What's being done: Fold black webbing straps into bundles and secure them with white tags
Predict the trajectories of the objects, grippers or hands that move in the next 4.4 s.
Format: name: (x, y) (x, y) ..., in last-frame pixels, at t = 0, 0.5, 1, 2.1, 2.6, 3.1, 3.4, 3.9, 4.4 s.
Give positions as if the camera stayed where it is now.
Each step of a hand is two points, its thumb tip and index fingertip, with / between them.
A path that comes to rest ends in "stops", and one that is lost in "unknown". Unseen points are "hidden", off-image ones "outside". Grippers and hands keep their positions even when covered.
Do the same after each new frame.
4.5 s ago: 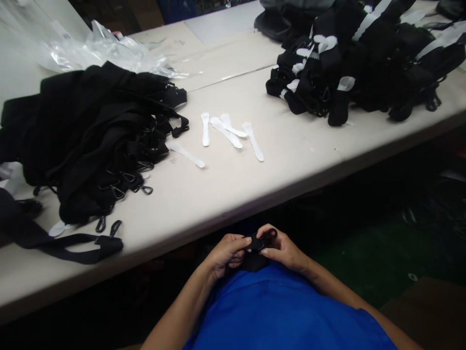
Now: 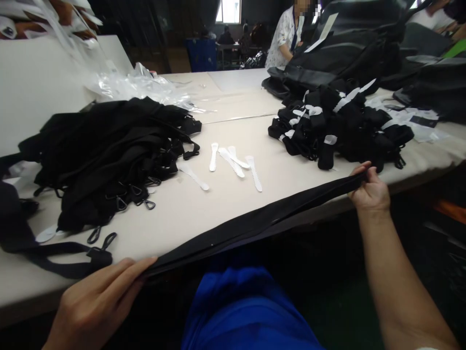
black webbing strap: (256, 222) (242, 233) (194, 260) (177, 235) (188, 251) (267, 293) (279, 236) (221, 211) (247, 223)
right hand: (375, 169)/(370, 168) (342, 178)/(334, 174) (239, 287)/(225, 231) (286, 246)/(280, 249) (305, 241)/(297, 235) (325, 286)/(310, 284) (347, 187)/(333, 195) (257, 234)/(248, 244) (254, 233)/(237, 225)

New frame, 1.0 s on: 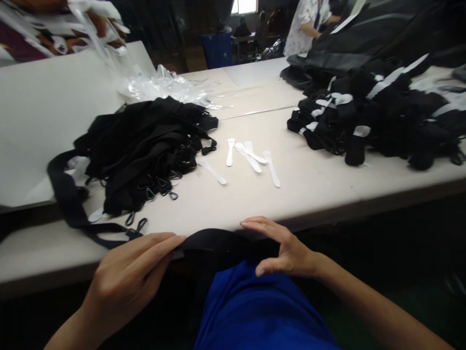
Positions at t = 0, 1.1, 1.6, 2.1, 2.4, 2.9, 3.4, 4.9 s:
black webbing strap: (215, 247) (197, 224) (208, 239) (287, 285) (300, 231) (241, 202) (267, 214) (244, 219)
right hand: (256, 277)/(243, 223) (305, 243)/(299, 246) (327, 240)/(318, 233) (352, 284)/(334, 281) (383, 181)/(365, 190) (274, 229)/(265, 238) (273, 227)/(255, 218) (264, 269)/(226, 250)

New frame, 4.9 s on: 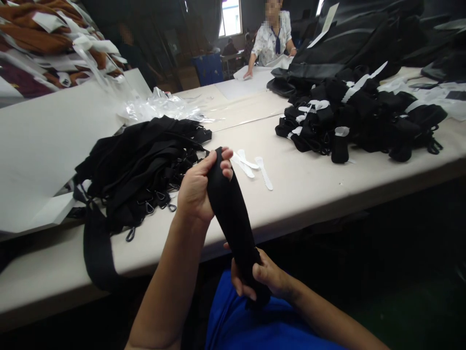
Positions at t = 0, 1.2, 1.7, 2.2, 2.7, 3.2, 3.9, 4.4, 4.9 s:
black webbing strap: (234, 222) (293, 201) (285, 192) (285, 202) (231, 206) (233, 167) (234, 181) (236, 189) (241, 196)
white plastic tag: (264, 173) (264, 173) (264, 173) (264, 173) (264, 173) (258, 155) (227, 166) (234, 179) (241, 184)
right hand: (256, 267)/(223, 254) (319, 166)/(302, 160) (300, 166)/(286, 155) (292, 186)/(283, 172) (281, 177)/(277, 173) (258, 162)/(259, 169) (238, 173)/(243, 182) (251, 188)/(250, 188) (251, 193)/(242, 192)

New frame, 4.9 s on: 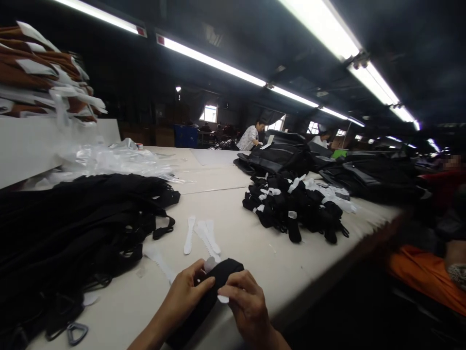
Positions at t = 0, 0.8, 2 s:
white plastic tag: (218, 286) (203, 266) (216, 264)
left hand: (215, 277)/(212, 280) (205, 262)/(205, 270) (205, 265)/(204, 271)
right hand: (224, 292)/(214, 293) (208, 263)/(210, 270) (210, 268)/(213, 272)

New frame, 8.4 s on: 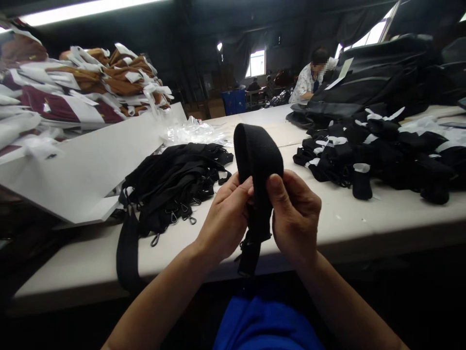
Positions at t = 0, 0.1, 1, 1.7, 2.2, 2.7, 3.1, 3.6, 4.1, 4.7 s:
black webbing strap: (258, 185) (256, 185) (260, 171) (244, 261) (241, 264) (268, 245) (271, 231) (224, 234) (240, 234) (248, 244)
white plastic tag: (253, 188) (253, 188) (253, 188) (253, 188) (253, 188) (253, 188) (253, 188) (251, 181) (254, 189) (261, 258)
left hand: (260, 180)/(260, 184) (257, 174)/(264, 175) (269, 172)/(277, 165) (231, 211)/(241, 208) (221, 211)/(220, 206) unknown
right hand: (269, 177)/(257, 180) (263, 186)/(257, 181) (290, 196)/(287, 146) (258, 283)/(244, 291) (263, 312)/(253, 323) (272, 231)/(267, 240) (281, 201)/(273, 205) (249, 185)/(253, 186) (248, 187)/(250, 189) (249, 246)/(246, 238)

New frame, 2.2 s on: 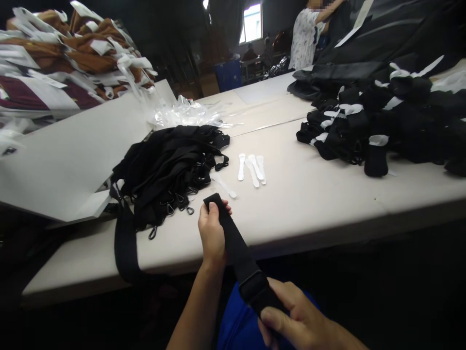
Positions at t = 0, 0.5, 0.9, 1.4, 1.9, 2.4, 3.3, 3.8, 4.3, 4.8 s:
black webbing strap: (242, 261) (272, 243) (274, 221) (222, 225) (239, 225) (249, 236) (259, 232) (257, 222) (255, 220) (248, 227)
white plastic tag: (252, 173) (252, 173) (252, 173) (249, 164) (254, 173) (263, 251) (268, 238) (260, 227) (255, 217) (241, 217)
right hand: (268, 318)/(257, 322) (276, 226)/(270, 235) (286, 188)/(276, 192) (248, 169)/(252, 169) (247, 171)/(249, 173) (250, 238)/(247, 229) (269, 235)/(272, 238) (267, 232)/(257, 229) (253, 214)/(250, 216) (242, 212)/(240, 217)

